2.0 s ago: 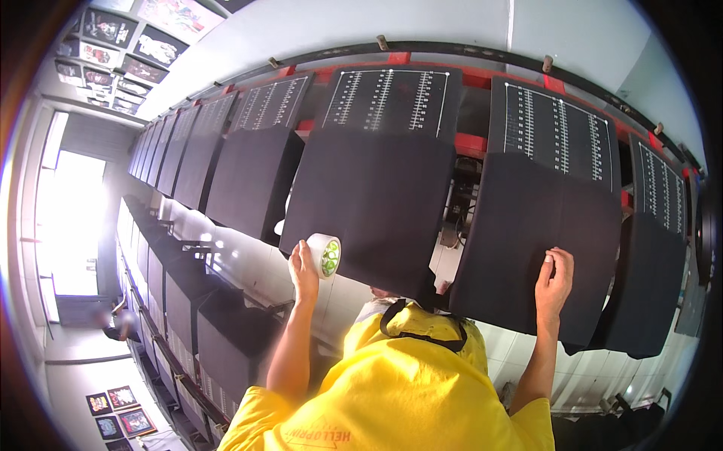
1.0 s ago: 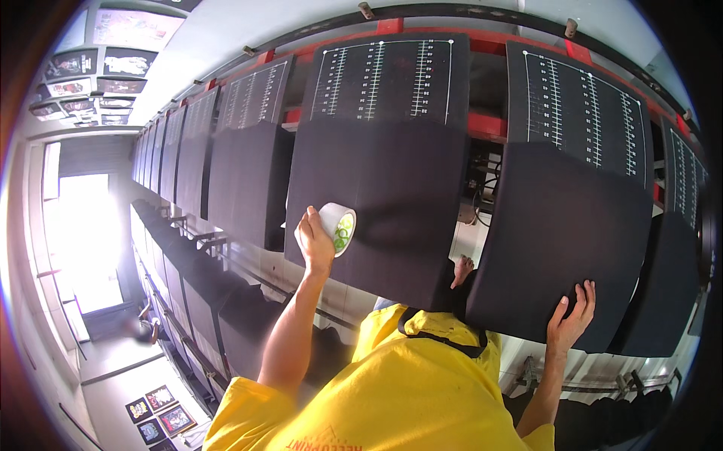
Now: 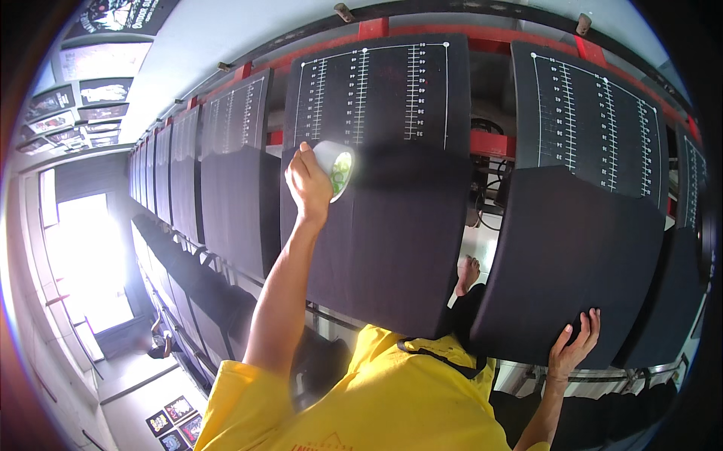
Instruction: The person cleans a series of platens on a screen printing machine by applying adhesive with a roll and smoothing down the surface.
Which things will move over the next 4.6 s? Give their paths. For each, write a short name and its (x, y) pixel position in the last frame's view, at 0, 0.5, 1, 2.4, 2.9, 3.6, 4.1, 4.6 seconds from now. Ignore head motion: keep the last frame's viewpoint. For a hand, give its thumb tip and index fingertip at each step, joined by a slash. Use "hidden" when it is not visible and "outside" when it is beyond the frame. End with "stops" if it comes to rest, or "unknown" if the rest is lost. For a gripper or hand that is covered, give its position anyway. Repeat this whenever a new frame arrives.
white tape roll with green-printed core: (334, 170) (333, 137) (318, 218) (331, 218) (334, 172) (334, 212) (333, 213) (335, 237)
left hand: (303, 143)/(316, 159) (301, 109)/(312, 122) (283, 199)/(299, 208) (298, 203)/(310, 205) (303, 150)/(314, 158) (304, 199)/(310, 197) (308, 203)/(303, 193) (309, 230)/(299, 218)

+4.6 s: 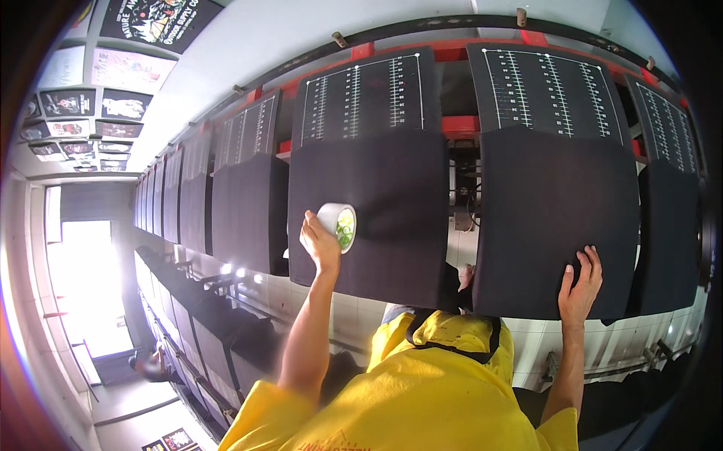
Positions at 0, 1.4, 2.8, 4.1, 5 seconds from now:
white tape roll with green-printed core: (338, 227) (327, 287) (287, 275) (376, 293) (412, 289)
left hand: (315, 219)/(305, 211) (305, 284)/(304, 281) (267, 260)/(274, 269) (368, 284)/(365, 289) (388, 276)/(393, 289)

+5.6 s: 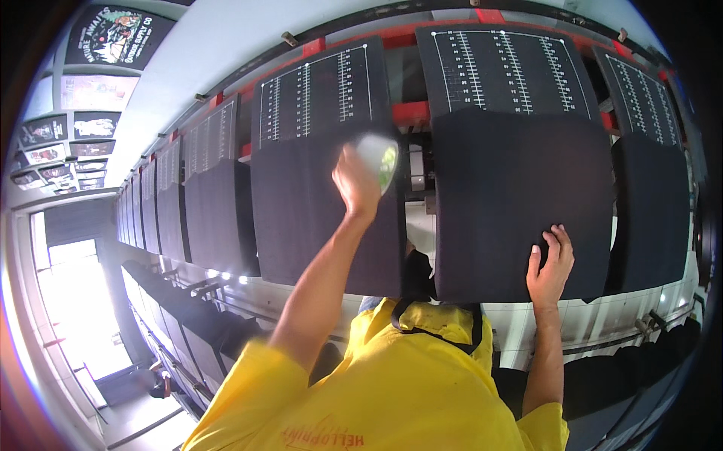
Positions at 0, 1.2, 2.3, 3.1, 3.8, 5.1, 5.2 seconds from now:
white tape roll with green-printed core: (378, 162) (368, 138) (346, 134) (276, 228) (272, 145) (446, 277) (456, 270)
left hand: (351, 146)/(357, 163) (342, 121)/(350, 126) (316, 118)/(327, 126) (245, 222)/(260, 225) (242, 136)/(253, 140) (348, 226)/(365, 228) (342, 217)/(349, 214)
right hand: (539, 248)/(548, 233) (539, 248)/(548, 234) (537, 247)/(546, 234) (541, 242)/(548, 230) (549, 250)/(555, 237) (459, 280)/(459, 281) (472, 275)/(472, 276)

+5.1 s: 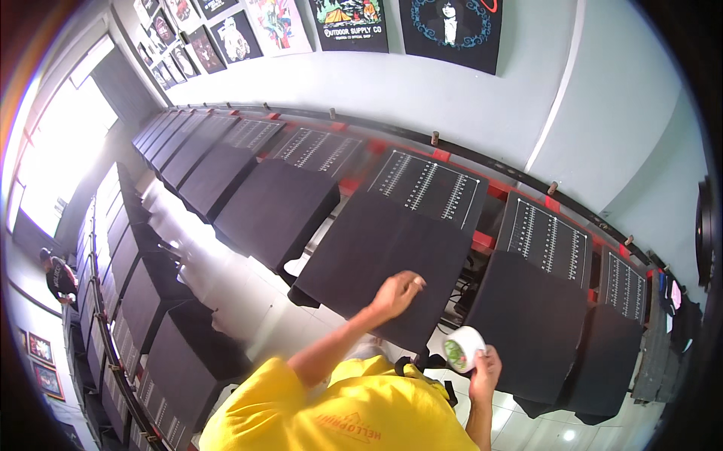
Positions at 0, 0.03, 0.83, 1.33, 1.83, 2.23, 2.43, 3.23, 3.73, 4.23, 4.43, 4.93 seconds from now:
white tape roll with green-printed core: (463, 350) (471, 347) (510, 368) (512, 369) (509, 370) (519, 380) (545, 383) (552, 393) (555, 398) (575, 351) (586, 314) (586, 304)
left hand: (417, 284)/(423, 293) (413, 276)/(415, 278) (403, 225)/(410, 210) (405, 234)/(409, 211) (392, 265)/(397, 242) (392, 270)/(395, 248) (398, 282)/(401, 258) (414, 288)/(412, 270) stops
right hand: (473, 353)/(470, 356) (483, 353)/(479, 355) (519, 376)/(518, 373) (518, 378)/(524, 377) (517, 381)/(518, 379) (542, 393)/(529, 387) (566, 391)/(555, 382) (563, 388)/(552, 387) (567, 391)/(557, 394) (588, 340)/(576, 348) (597, 302)/(587, 310) (596, 293)/(587, 299)

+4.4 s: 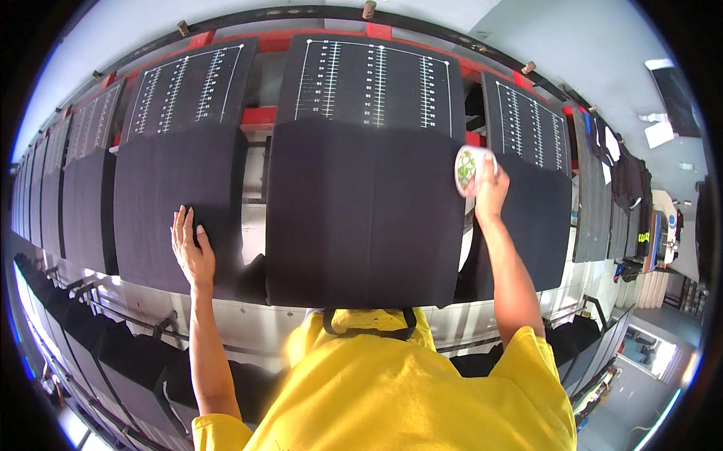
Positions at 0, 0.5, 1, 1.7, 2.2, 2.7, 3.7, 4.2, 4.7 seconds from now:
white tape roll with green-printed core: (473, 170) (470, 156) (449, 291) (462, 128) (451, 213) (438, 257) (441, 204) (425, 255) (440, 124)
right hand: (488, 153)/(474, 164) (484, 139)/(470, 148) (466, 284)/(451, 285) (477, 113)/(462, 124) (469, 199)/(456, 209) (454, 251)/(439, 258) (459, 189)/(445, 200) (442, 248)/(427, 253) (456, 105)/(440, 119)

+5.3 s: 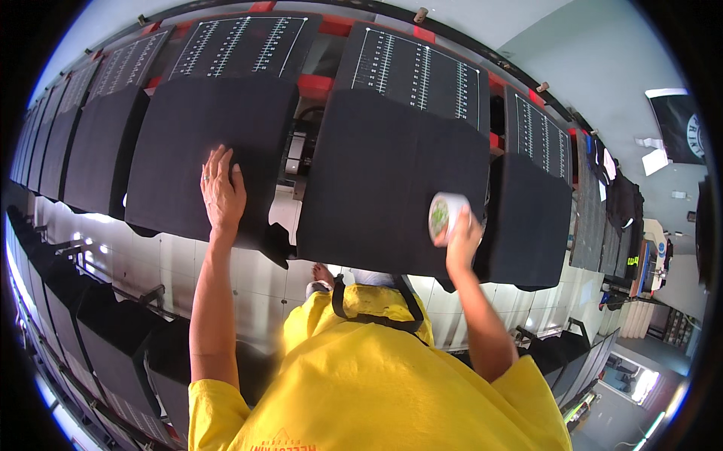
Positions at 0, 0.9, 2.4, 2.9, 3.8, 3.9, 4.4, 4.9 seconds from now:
white tape roll with green-printed core: (447, 218) (456, 118) (442, 118) (438, 170) (425, 176) (426, 163) (433, 102) (413, 219)
right hand: (467, 207)/(450, 220) (474, 102)/(457, 114) (457, 99)/(443, 112) (458, 154)/(442, 166) (443, 156)/(430, 178) (444, 143)/(430, 164) (452, 82)/(438, 105) (436, 204)/(422, 228)

